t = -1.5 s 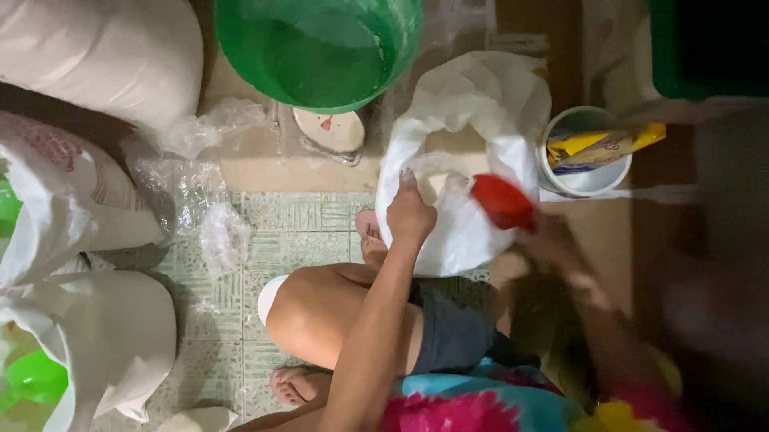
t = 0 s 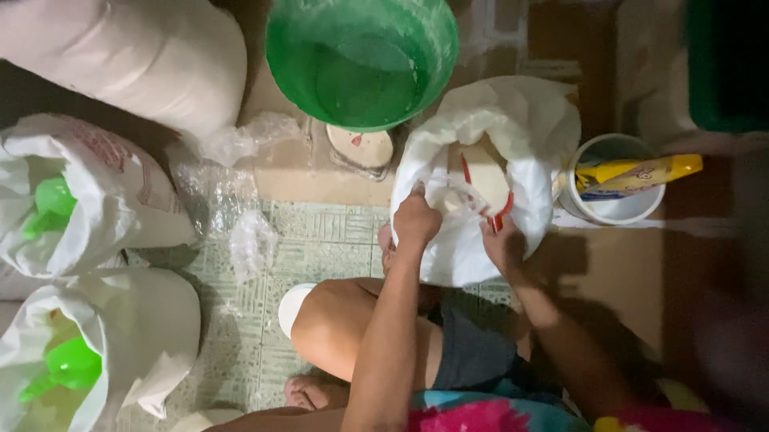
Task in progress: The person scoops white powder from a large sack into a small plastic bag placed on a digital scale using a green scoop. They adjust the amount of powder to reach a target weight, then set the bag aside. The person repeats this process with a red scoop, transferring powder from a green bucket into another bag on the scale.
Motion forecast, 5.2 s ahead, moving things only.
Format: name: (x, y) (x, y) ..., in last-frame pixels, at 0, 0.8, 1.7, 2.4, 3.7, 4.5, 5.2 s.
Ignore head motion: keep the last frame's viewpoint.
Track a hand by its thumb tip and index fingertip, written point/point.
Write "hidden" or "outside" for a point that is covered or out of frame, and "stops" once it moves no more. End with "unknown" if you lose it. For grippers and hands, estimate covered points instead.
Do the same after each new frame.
red plastic scoop: (488, 186) (514, 220) (517, 213) (498, 168) (500, 198) (486, 226) (528, 208)
small clear plastic bag of white powder: (452, 202) (453, 201) (451, 216) (456, 208) (446, 211) (446, 214) (446, 220)
left hand: (424, 217)/(420, 188) (440, 217)/(443, 189) (423, 228)/(423, 195) (423, 230)/(425, 199) (420, 226)/(423, 201) (438, 232)/(441, 201) (419, 233)/(424, 218)
right hand: (481, 224)/(495, 225) (537, 261)/(551, 246) (535, 250)/(544, 244) (485, 170)/(492, 172) (501, 242)/(514, 231) (525, 254)/(521, 232) (561, 244)/(564, 240)

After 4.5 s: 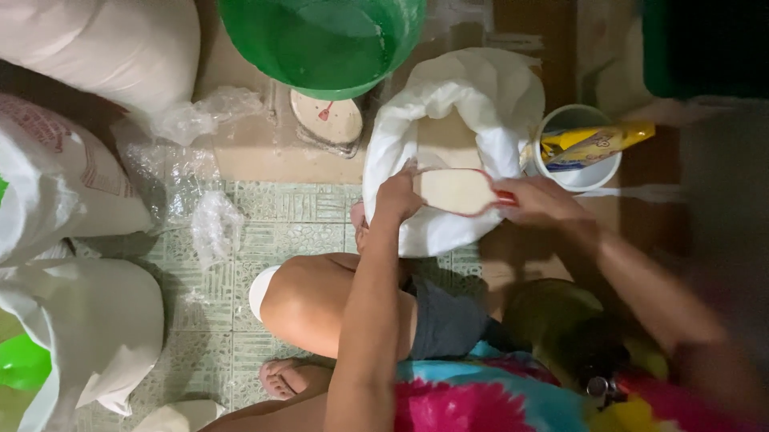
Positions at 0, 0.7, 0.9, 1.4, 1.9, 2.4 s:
red plastic scoop: (460, 192) (500, 172) (462, 182) (435, 134) (454, 130) (466, 160)
left hand: (413, 201)/(415, 170) (394, 204)/(398, 190) (389, 207)/(394, 193) (396, 201)/(399, 194) (390, 197)/(393, 189) (396, 195)/(397, 180)
right hand: (498, 217)/(494, 197) (532, 205)/(534, 202) (471, 214)/(479, 211) (433, 154)/(439, 149) (450, 159)/(461, 149) (468, 206)/(481, 198)

